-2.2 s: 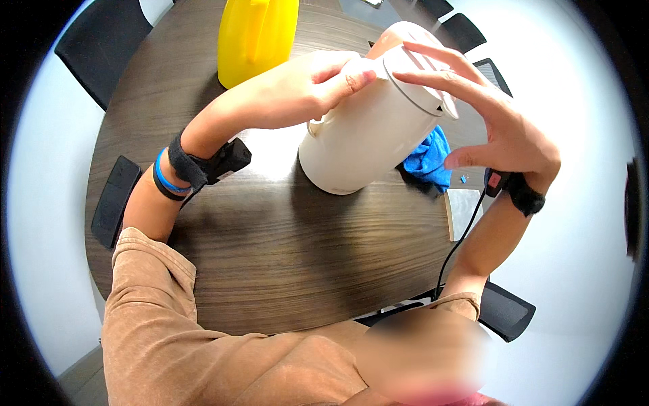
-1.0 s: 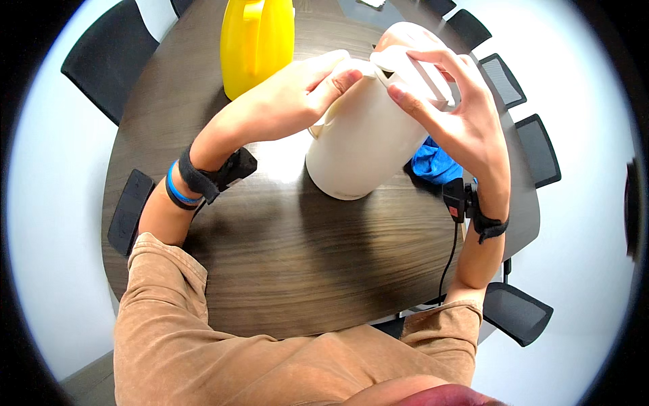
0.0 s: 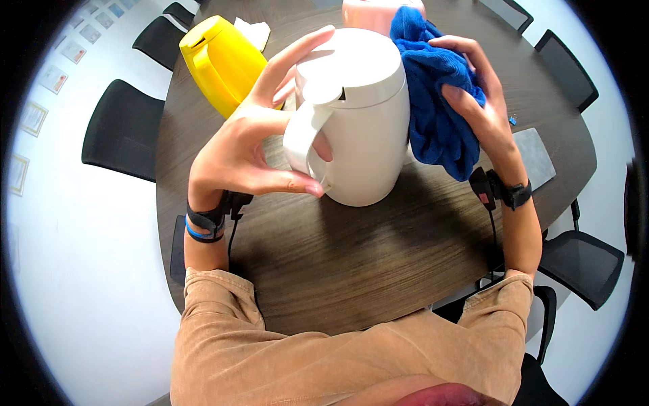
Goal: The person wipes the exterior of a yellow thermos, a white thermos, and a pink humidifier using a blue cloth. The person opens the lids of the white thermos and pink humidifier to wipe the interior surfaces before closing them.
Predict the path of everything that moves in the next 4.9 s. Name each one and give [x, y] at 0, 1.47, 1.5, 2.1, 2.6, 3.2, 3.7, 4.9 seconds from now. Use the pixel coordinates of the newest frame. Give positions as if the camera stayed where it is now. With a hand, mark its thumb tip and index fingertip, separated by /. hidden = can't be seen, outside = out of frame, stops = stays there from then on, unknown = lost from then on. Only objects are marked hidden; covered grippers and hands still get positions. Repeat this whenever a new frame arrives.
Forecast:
white thermos: [357, 130] [351, 111] [348, 110] [332, 98] [334, 95] [339, 100] [341, 104] [363, 108]
blue cloth: [438, 96] [389, 42] [381, 42] [385, 47] [407, 67] [410, 54] [408, 135] [438, 123]
left hand: [314, 200]/[325, 157] [358, 137]/[300, 33] [357, 136]/[297, 33] [350, 126]/[281, 33] [343, 107]/[275, 39] [337, 115]/[294, 52] [336, 125]/[299, 51] [369, 139]/[320, 69]
right hand: [439, 100]/[428, 44] [390, 54]/[363, 37] [387, 53]/[360, 37] [369, 78]/[367, 21] [401, 78]/[409, 11] [406, 56]/[406, 1] [406, 123]/[414, 67] [433, 109]/[454, 90]

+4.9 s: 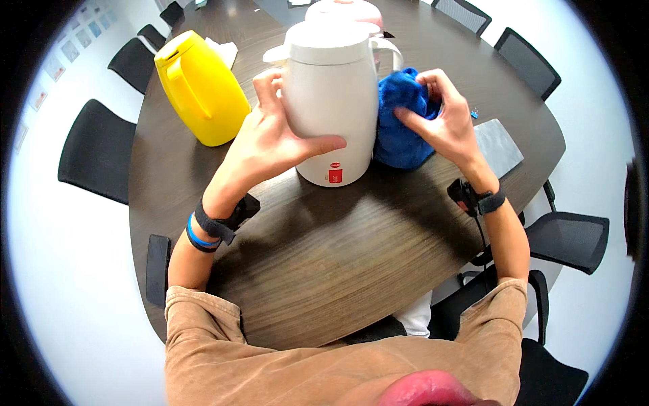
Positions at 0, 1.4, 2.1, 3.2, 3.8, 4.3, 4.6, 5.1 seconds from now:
blue cloth: [404, 120] [400, 152] [411, 133] [402, 158] [429, 110] [400, 153] [406, 143] [412, 111]
right hand: [397, 106]/[416, 87] [390, 131]/[393, 110] [396, 92]/[411, 83] [384, 94]/[375, 76] [403, 74]/[392, 46] [406, 142]/[387, 74] [408, 129]/[385, 80] [412, 96]/[387, 48]

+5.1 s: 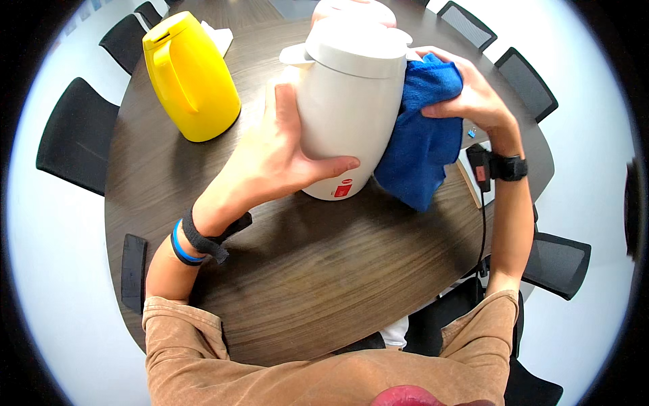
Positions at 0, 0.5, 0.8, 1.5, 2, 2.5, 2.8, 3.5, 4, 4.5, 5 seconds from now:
white thermos: [350, 118] [349, 116] [355, 119] [355, 116] [355, 123] [354, 123] [352, 120] [354, 116] [360, 113] [369, 117] [359, 116]
blue cloth: [421, 130] [417, 138] [403, 175] [401, 166] [394, 190] [402, 175] [427, 124] [409, 150] [413, 140] [425, 135] [420, 134]
left hand: [344, 162]/[308, 72] [349, 161]/[307, 73] [355, 164]/[308, 76] [336, 163]/[311, 82] [348, 160]/[312, 84] [338, 162]/[311, 85] [348, 164]/[311, 90] [334, 165]/[312, 82] [354, 164]/[321, 100] [346, 158]/[331, 95] [355, 157]/[287, 51]
right hand: [423, 115]/[404, 58] [415, 115]/[408, 70] [401, 153]/[398, 113] [393, 190]/[407, 114] [390, 186]/[406, 114] [380, 182]/[409, 99] [397, 148]/[438, 63] [389, 175]/[415, 88] [391, 163]/[424, 78] [405, 152]/[433, 73] [400, 146]/[445, 62]

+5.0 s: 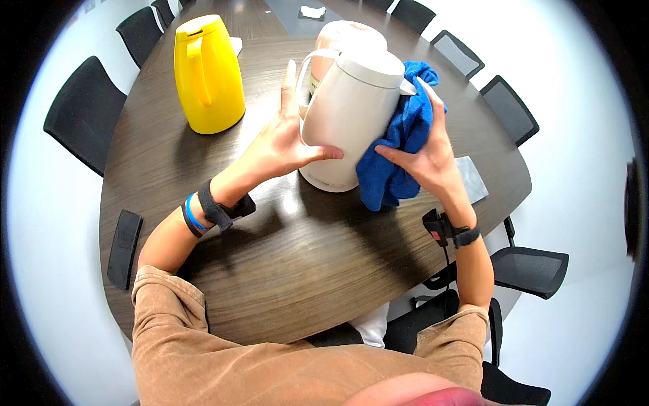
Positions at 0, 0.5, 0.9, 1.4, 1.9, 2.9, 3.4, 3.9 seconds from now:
white thermos: [348, 124] [343, 122] [348, 118] [338, 105] [335, 112] [324, 120] [323, 127] [329, 137]
blue cloth: [398, 140] [389, 144] [377, 176] [351, 158] [400, 94] [393, 74] [375, 152] [373, 157]
left hand: [342, 157]/[297, 65] [331, 141]/[291, 69] [329, 125]/[305, 103] [336, 133]/[328, 121] [330, 125]/[318, 125] [290, 93]/[281, 122] [273, 104]/[266, 53] [381, 104]/[381, 66]
right hand: [380, 150]/[421, 82] [370, 146]/[415, 77] [366, 162]/[386, 102] [362, 173]/[341, 156] [400, 92]/[405, 44] [408, 77]/[381, 51] [381, 172]/[367, 139] [372, 171]/[381, 164]

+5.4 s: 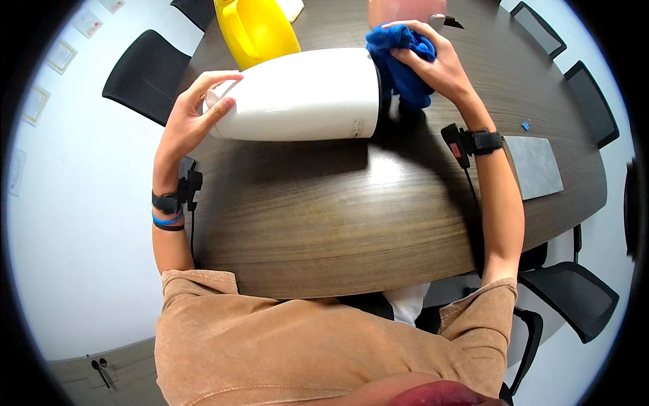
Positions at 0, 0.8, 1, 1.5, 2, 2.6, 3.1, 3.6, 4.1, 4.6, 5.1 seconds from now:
white thermos: [302, 95] [293, 115] [299, 112] [301, 124] [287, 123] [291, 127] [292, 124] [295, 121] [293, 121] [301, 118] [365, 90]
blue cloth: [400, 63] [391, 102] [390, 72] [390, 108] [381, 143] [361, 142] [384, 117] [380, 129] [388, 161] [445, 120] [439, 106]
left hand: [234, 102]/[239, 76] [270, 156]/[271, 77] [283, 161]/[280, 70] [280, 170]/[284, 77] [272, 170]/[273, 83] [279, 167]/[282, 82] [278, 166]/[279, 83] [278, 164]/[279, 82] [281, 161]/[284, 77] [282, 148]/[327, 85] [324, 109]/[398, 101]
right hand: [391, 54]/[389, 28] [390, 97]/[365, 61] [396, 86]/[369, 34] [379, 104]/[358, 75] [389, 158]/[366, 117] [369, 146]/[345, 105] [379, 114]/[370, 74] [371, 130]/[369, 87] [393, 161]/[378, 131] [460, 105]/[444, 92] [463, 107]/[455, 86]

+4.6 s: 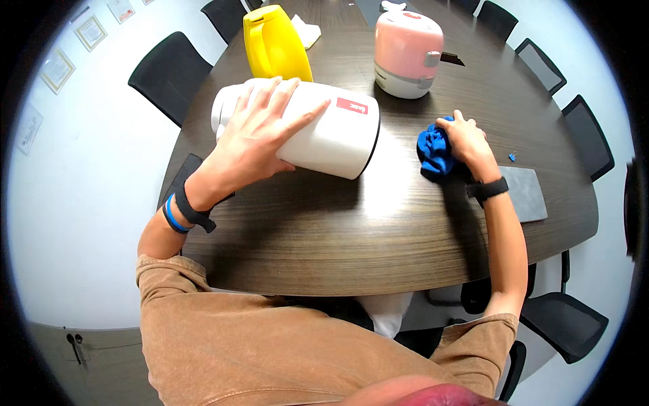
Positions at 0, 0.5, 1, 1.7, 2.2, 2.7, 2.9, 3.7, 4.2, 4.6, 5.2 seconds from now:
white thermos: [306, 126] [368, 108] [382, 99] [348, 50] [364, 31] [364, 31] [364, 31] [364, 31] [364, 31] [364, 31] hidden
blue cloth: [436, 150] [433, 137] [433, 137] [424, 144] [426, 146] [428, 145] [431, 150] [442, 152] stops
pink humidifier: [408, 55] [408, 55] [408, 55] [408, 55] [412, 56] [380, 101] [366, 114] [359, 115] [359, 116] [380, 109] [372, 107]
left hand: [287, 157]/[331, 103] [327, 126]/[391, 125] [344, 114]/[390, 120] [330, 52]/[365, 49] [417, 52]/[379, 9] [354, 106]/[351, 38] [320, 133]/[342, 48] [313, 152]/[347, 60] [315, 152]/[355, 70] [320, 89]/[328, 62] [310, 124]/[331, 72]
right hand: [451, 136]/[438, 124] [454, 139]/[448, 120] [453, 139]/[451, 121] [442, 132]/[443, 128] [444, 138]/[439, 121] [450, 145]/[437, 120] [453, 148]/[437, 126] [441, 145]/[361, 56] [418, 148]/[329, 58] [438, 127]/[415, 48] [435, 125]/[411, 50]

